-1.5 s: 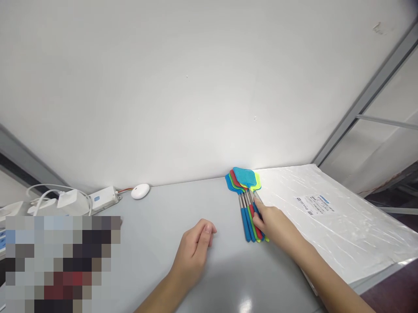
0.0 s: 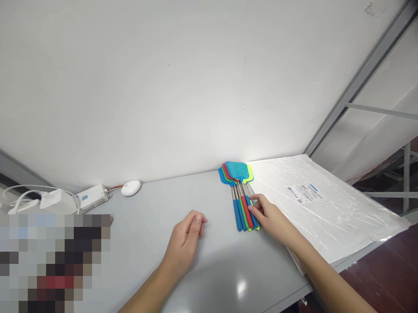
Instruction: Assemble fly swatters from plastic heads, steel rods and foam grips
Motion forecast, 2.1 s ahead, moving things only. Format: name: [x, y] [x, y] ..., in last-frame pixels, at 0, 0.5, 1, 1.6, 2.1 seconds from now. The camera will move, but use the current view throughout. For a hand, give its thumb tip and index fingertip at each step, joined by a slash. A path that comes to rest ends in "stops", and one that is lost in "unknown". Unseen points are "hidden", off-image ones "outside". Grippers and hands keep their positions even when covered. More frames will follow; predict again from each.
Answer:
blue fly swatter: [245, 190] [226, 194] [218, 192] hidden hidden
bunch of colorful fly swatters: [240, 191] [226, 194] [220, 193] [199, 197] [182, 184]
left hand: [199, 217]/[205, 228] [208, 211]/[205, 200] [216, 214]/[208, 196] [183, 213]/[184, 198] [165, 197]/[170, 185]
right hand: [252, 205]/[250, 200] [227, 217]/[224, 206] [226, 215]/[214, 211] [202, 201]/[197, 199] [180, 191]/[176, 183]

